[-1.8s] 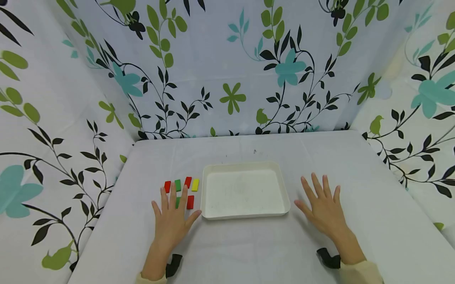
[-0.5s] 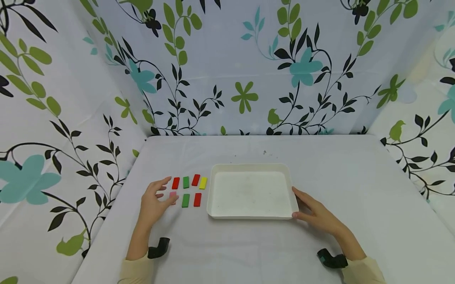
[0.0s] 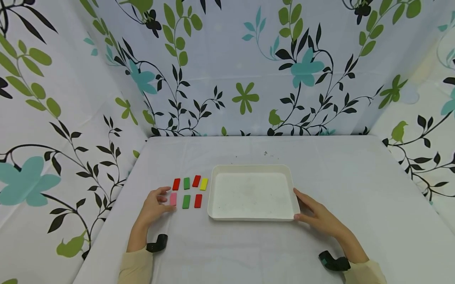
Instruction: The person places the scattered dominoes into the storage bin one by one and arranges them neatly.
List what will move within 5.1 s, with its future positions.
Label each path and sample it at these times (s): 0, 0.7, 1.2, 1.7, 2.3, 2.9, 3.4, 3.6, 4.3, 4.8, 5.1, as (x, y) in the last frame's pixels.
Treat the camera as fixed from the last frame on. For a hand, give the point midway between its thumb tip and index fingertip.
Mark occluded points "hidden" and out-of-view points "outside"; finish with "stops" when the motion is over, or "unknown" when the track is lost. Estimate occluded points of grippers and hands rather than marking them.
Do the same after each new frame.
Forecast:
pink domino: (173, 199) (174, 199) (172, 198) (179, 186) (228, 173) (269, 177) (280, 183) (282, 185) (286, 188) stops
left hand: (170, 198) (169, 200) (169, 199) (176, 186) (224, 173) (264, 176) (276, 183) (277, 185) (280, 188) (280, 189) (276, 183)

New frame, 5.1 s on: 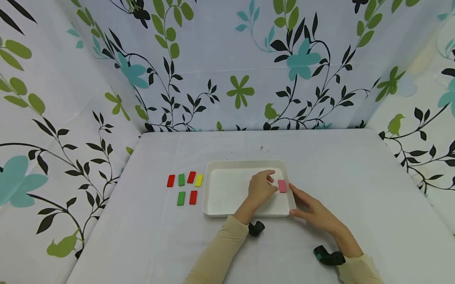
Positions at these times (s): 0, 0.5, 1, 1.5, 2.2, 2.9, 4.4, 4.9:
green domino: (181, 198) (181, 198) (181, 198) (181, 198) (181, 198) (180, 197) (266, 178) (273, 181)
left hand: (271, 179) (228, 172) (180, 184) (178, 194) (178, 197) (178, 196) (263, 178) (270, 182)

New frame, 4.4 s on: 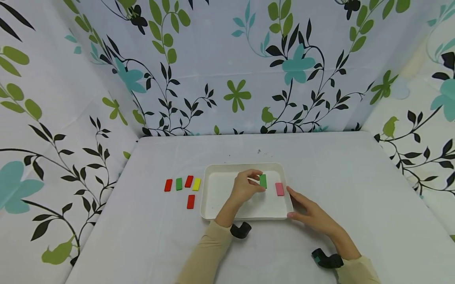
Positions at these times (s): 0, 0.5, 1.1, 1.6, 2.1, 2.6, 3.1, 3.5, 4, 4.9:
green domino: (263, 181) (270, 184) (273, 187) stops
left hand: (260, 181) (267, 185) (269, 188) (269, 188) (269, 188) (269, 188) (269, 188) (259, 174) (197, 168) (164, 183)

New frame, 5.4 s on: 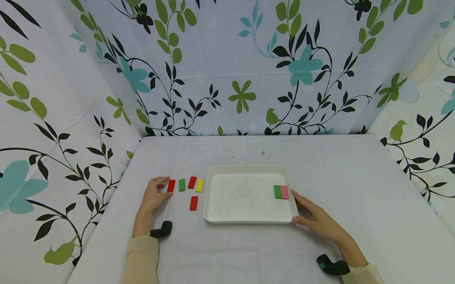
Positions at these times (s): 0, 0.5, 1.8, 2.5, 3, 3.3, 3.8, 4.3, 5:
red domino: (171, 185) (173, 185) (193, 172) (259, 181) (271, 185) (272, 186) (273, 189) stops
left hand: (167, 185) (168, 186) (188, 172) (254, 180) (265, 185) (266, 186) (267, 190) stops

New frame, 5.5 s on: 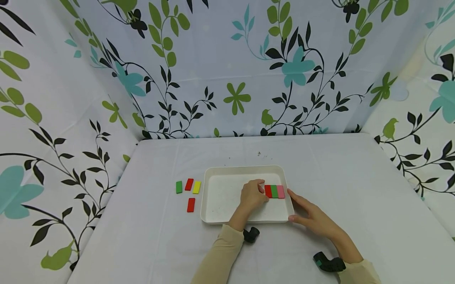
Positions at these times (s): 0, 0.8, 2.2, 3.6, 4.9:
red domino: (191, 205) (191, 205) (191, 205) (189, 203) (227, 176)
left hand: (262, 189) (234, 177) (187, 201) (186, 203) (223, 176)

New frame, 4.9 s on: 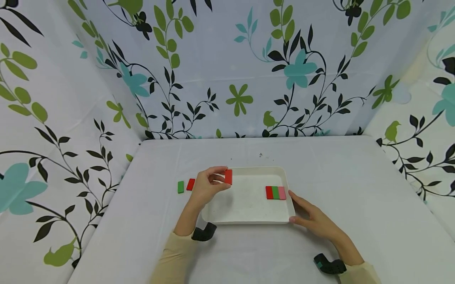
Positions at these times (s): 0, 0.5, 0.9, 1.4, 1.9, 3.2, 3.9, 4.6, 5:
red domino: (228, 177) (254, 181) (261, 185) (263, 187) (263, 190) stops
left hand: (225, 176) (251, 181) (258, 185) (259, 188) (259, 190) (257, 191) (258, 190) (216, 169) (180, 174)

